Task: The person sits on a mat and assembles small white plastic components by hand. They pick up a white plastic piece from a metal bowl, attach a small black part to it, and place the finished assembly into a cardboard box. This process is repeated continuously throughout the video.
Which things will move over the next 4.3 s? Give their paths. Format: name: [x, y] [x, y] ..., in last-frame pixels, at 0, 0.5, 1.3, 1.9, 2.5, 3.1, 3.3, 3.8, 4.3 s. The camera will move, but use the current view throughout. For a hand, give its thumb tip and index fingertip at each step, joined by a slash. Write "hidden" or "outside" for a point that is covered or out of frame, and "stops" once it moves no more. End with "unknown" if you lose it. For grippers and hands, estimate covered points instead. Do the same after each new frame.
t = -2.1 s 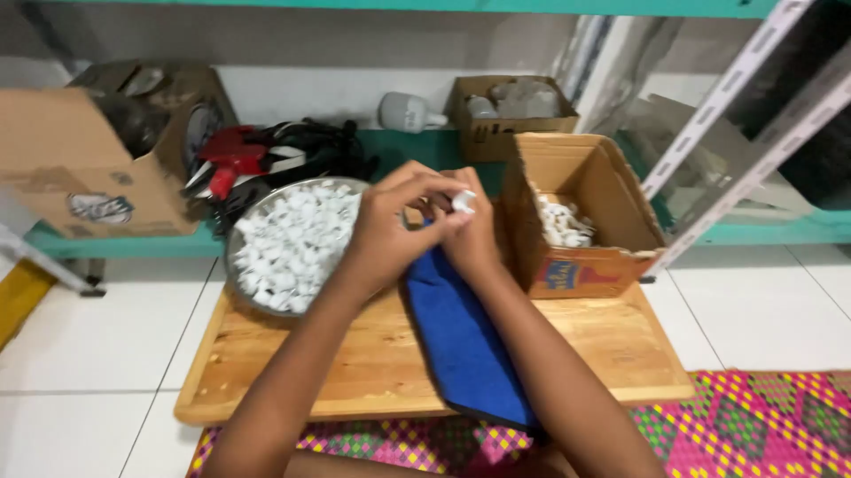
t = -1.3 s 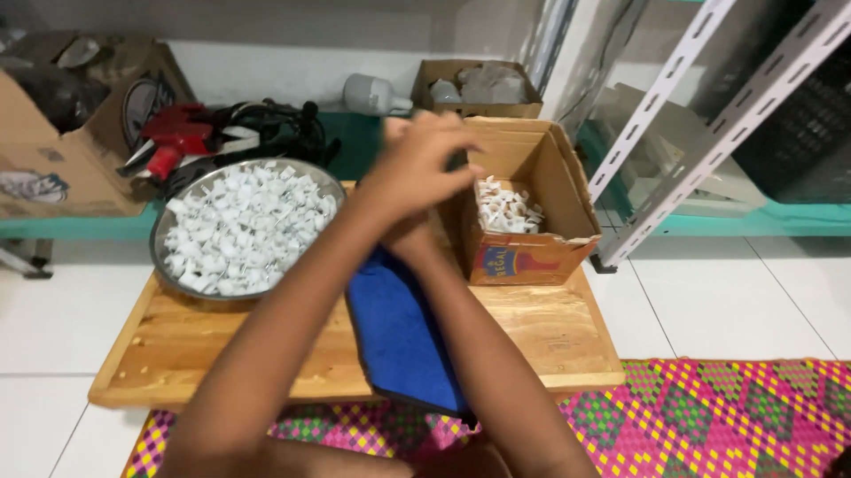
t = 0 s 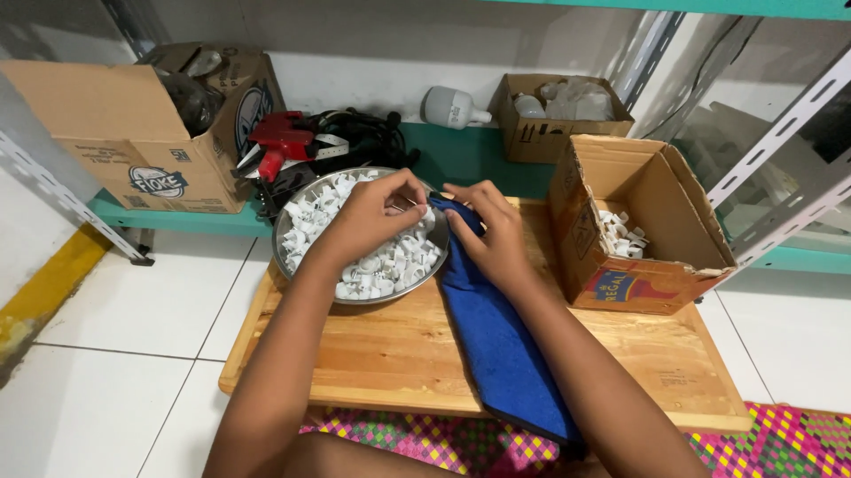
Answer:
left hand: [420, 215]/[422, 203] [419, 198]/[418, 173] [427, 219]/[433, 177] stops
right hand: [447, 212]/[443, 193] [447, 214]/[447, 205] [446, 215]/[442, 203] [437, 226]/[434, 217] [441, 220]/[433, 209] [445, 218]/[444, 209] [444, 222]/[440, 212] stops

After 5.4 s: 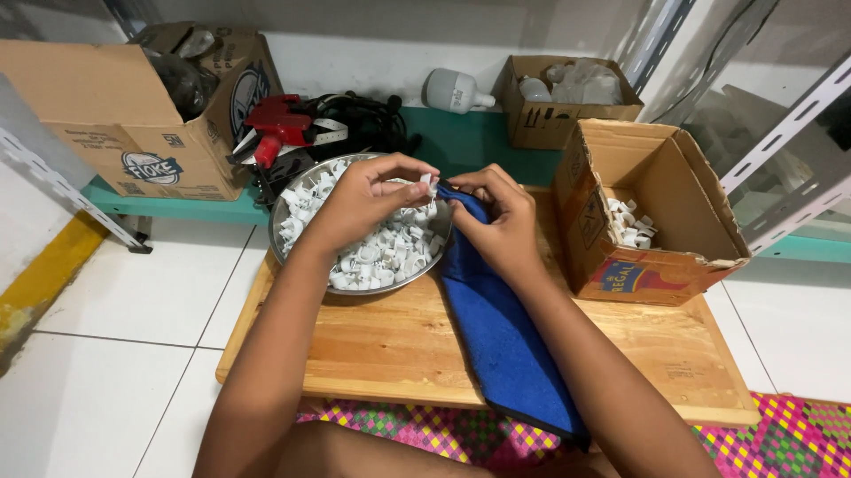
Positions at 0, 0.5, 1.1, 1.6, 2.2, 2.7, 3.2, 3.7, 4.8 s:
right hand: [451, 205]/[449, 185] [447, 201]/[441, 190] [443, 196]/[440, 190] [441, 202]/[434, 190] [440, 203]/[435, 202] [444, 202]/[439, 201] [439, 201]/[435, 203] [444, 199]/[440, 201] [444, 199]/[443, 201]

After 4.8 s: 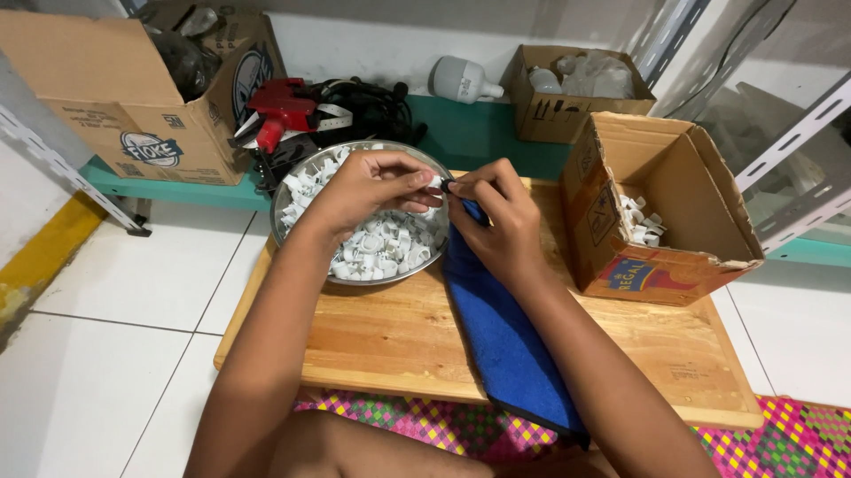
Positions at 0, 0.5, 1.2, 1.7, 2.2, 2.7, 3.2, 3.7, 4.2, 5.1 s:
small white plastic cable clip: [435, 182] [435, 178] [437, 186] [443, 177] [435, 182] [434, 179] [440, 180] [441, 178] [439, 181] [684, 210]
blue cloth with black edging: [500, 320] [499, 320] [500, 319] [500, 320] [501, 320] [501, 320] [500, 319] [501, 319] [502, 324] [529, 335]
left hand: [427, 176]/[433, 173] [424, 170]/[429, 173] [426, 178]/[433, 178] [432, 178]/[434, 173] [437, 196]/[429, 172] [435, 190]/[433, 165] [432, 187]/[434, 166] [434, 186]/[435, 168] [432, 185]/[435, 166] [677, 208]/[687, 199]
right hand: [454, 189]/[453, 191] [455, 191]/[449, 195] [456, 190]/[455, 187] [454, 190]/[451, 190] [453, 190]/[452, 190] [454, 194]/[448, 197] [455, 191]/[453, 195] [459, 190]/[458, 192] [442, 205]/[449, 202] [485, 189]/[490, 186]

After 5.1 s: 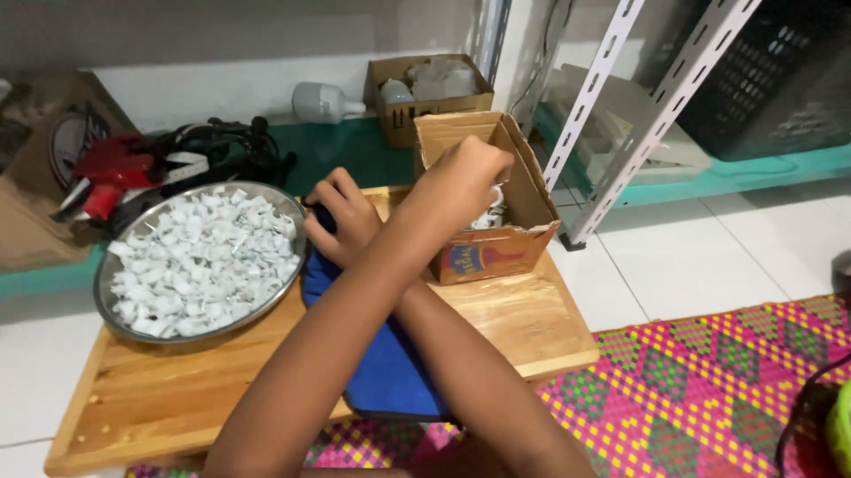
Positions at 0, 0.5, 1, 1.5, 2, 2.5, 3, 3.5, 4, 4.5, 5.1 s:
small white plastic cable clip: hidden hidden hidden hidden [242, 208] [251, 214] [252, 229] [247, 227] [250, 228] [252, 214] [253, 209]
blue cloth with black edging: [379, 339] [370, 341] [371, 312] [350, 332] [328, 333] [324, 334] [346, 340] [346, 342] [347, 339] [320, 337] [328, 335]
left hand: [490, 194]/[496, 185] [453, 146]/[459, 141] [229, 212]/[226, 207] [249, 239]/[247, 228] [236, 207]/[240, 192] [240, 209]/[247, 196] [258, 247]/[262, 218] [254, 246]/[255, 219] [250, 246]/[250, 217] [248, 230]/[248, 196] [248, 221]/[243, 187]
right hand: [308, 211]/[310, 207] [322, 200]/[328, 179] [341, 175]/[346, 166] [291, 215]/[283, 205] [262, 213]/[253, 208] [261, 215]/[254, 212] [256, 241]/[273, 234] [258, 248]/[270, 237] [260, 251]/[271, 241] [249, 216]/[249, 211] [258, 216]/[249, 200]

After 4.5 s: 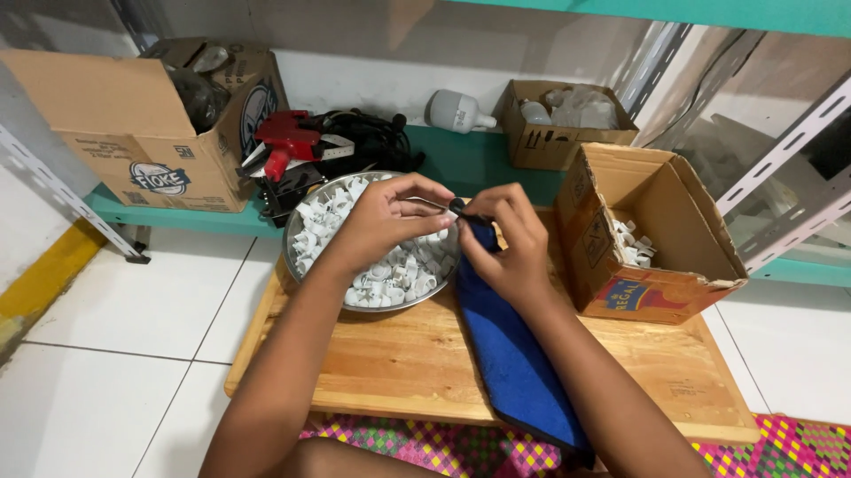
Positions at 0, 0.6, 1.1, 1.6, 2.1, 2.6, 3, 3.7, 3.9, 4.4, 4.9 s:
left hand: [449, 228]/[449, 197] [447, 220]/[443, 188] [453, 222]/[450, 192] [455, 220]/[450, 185] [451, 222]/[452, 186] [450, 219]/[450, 187] [451, 228]/[453, 188] [447, 217]/[445, 180] [446, 216]/[442, 179] [446, 217]/[440, 178] [452, 219]/[448, 178]

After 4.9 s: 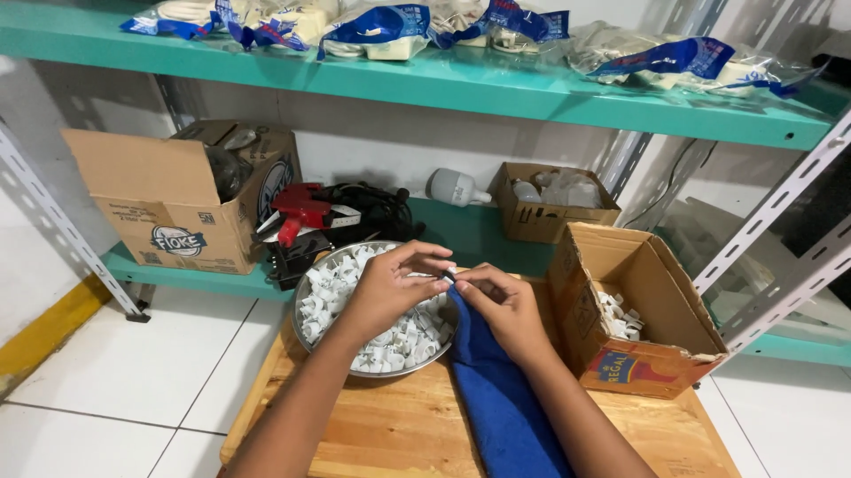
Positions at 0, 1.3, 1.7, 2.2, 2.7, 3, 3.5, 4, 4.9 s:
left hand: [451, 290]/[448, 253] [432, 263]/[443, 251] [445, 283]/[445, 260] [442, 277]/[447, 259] [438, 274]/[445, 259] [440, 273]/[448, 261] [439, 285]/[450, 260] [436, 268]/[448, 253] [443, 275]/[451, 263]
right hand: [458, 288]/[452, 283] [467, 281]/[469, 261] [454, 285]/[455, 271] [453, 289]/[448, 281] [454, 285]/[450, 285] [451, 289]/[447, 285] [458, 283]/[456, 276] [458, 283]/[456, 277] [459, 282]/[462, 283]

